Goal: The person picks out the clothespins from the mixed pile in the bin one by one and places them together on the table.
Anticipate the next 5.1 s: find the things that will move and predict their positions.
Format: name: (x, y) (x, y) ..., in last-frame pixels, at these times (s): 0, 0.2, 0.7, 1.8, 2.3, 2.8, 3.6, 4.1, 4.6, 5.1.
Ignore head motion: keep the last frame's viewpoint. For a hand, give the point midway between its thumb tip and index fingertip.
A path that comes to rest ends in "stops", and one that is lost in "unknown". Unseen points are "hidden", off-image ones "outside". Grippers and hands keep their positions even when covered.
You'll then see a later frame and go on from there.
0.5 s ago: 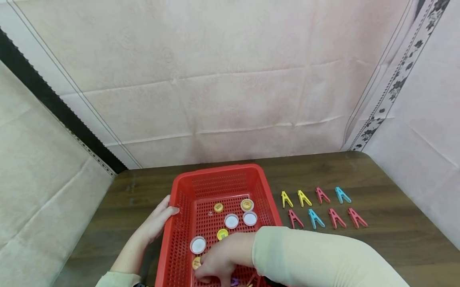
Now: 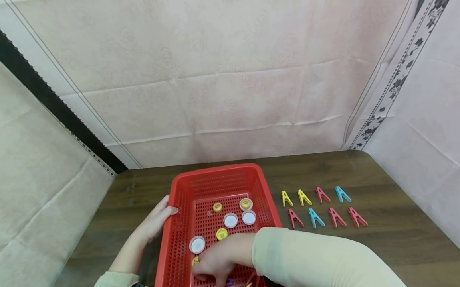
purple clothespin: (229, 282) (204, 275) (201, 274) (224, 247) (242, 242) (270, 230) (298, 234) (309, 240) (310, 245) (308, 245)
right hand: (211, 286) (202, 278) (200, 275) (222, 242) (240, 236) (268, 232) (295, 237) (306, 245) (305, 249) (304, 250)

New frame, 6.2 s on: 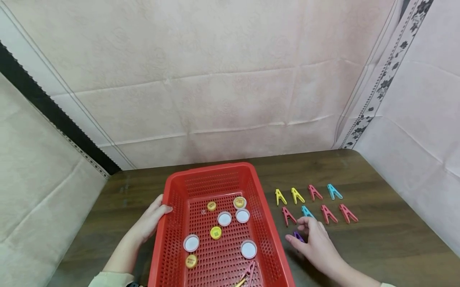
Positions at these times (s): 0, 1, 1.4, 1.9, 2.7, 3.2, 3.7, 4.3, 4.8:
right hand: (290, 228) (238, 216) (225, 226) (210, 249) (210, 267) (215, 270) (232, 280) (239, 285) (239, 285)

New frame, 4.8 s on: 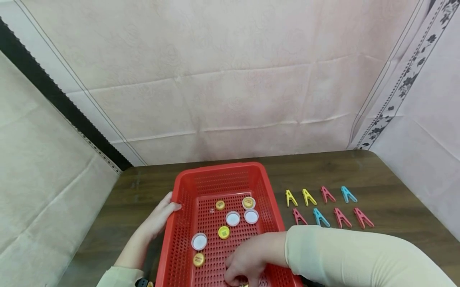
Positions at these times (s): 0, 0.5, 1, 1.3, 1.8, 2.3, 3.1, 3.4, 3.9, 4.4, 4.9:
large yellow clothespin: (245, 285) (231, 283) (225, 280) (225, 278) (224, 281) (220, 276) (238, 241) (252, 232) (274, 223) (296, 217) (321, 223)
right hand: outside (238, 283) (233, 280) (233, 277) (230, 275) (225, 272) (247, 241) (261, 233) (281, 227) (303, 226) (326, 234)

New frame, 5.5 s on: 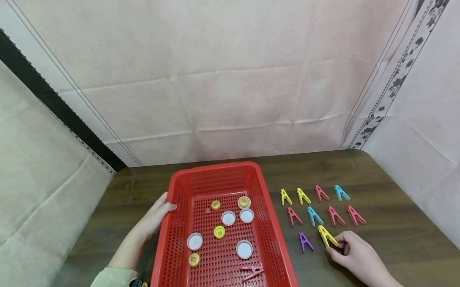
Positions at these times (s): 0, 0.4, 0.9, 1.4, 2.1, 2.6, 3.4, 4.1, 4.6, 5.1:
large yellow clothespin: (327, 236) (327, 238) (327, 241) (326, 245) stops
pink clothespin: (252, 273) (252, 273) (252, 273) (252, 273) (252, 273) (252, 273) (252, 273) (252, 273) (252, 273) (237, 272)
right hand: (330, 248) (328, 251) (329, 252) (317, 229) (274, 221) (254, 230) (235, 256) (231, 281) (241, 285) (231, 284)

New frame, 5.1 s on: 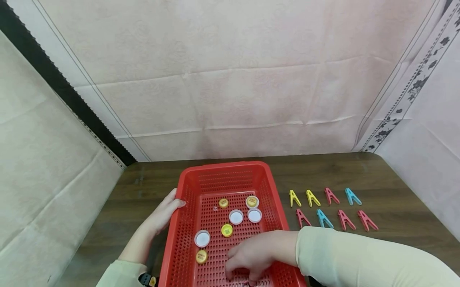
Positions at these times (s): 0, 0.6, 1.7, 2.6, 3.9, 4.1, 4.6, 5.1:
pink clothespin: (245, 273) (235, 267) (241, 257) (266, 233) (333, 229) (343, 233) (360, 242) (364, 245)
right hand: (238, 283) (226, 272) (238, 252) (268, 230) (336, 230) (348, 234) (364, 247) (366, 252)

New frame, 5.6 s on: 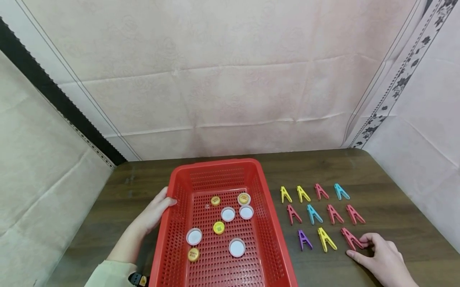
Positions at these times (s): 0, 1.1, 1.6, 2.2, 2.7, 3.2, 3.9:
pink clothespin: (351, 238) (352, 250) (352, 250) hidden hidden hidden hidden
right hand: (352, 247) (332, 218) (298, 208) (272, 210) (254, 218) (236, 237) (227, 268)

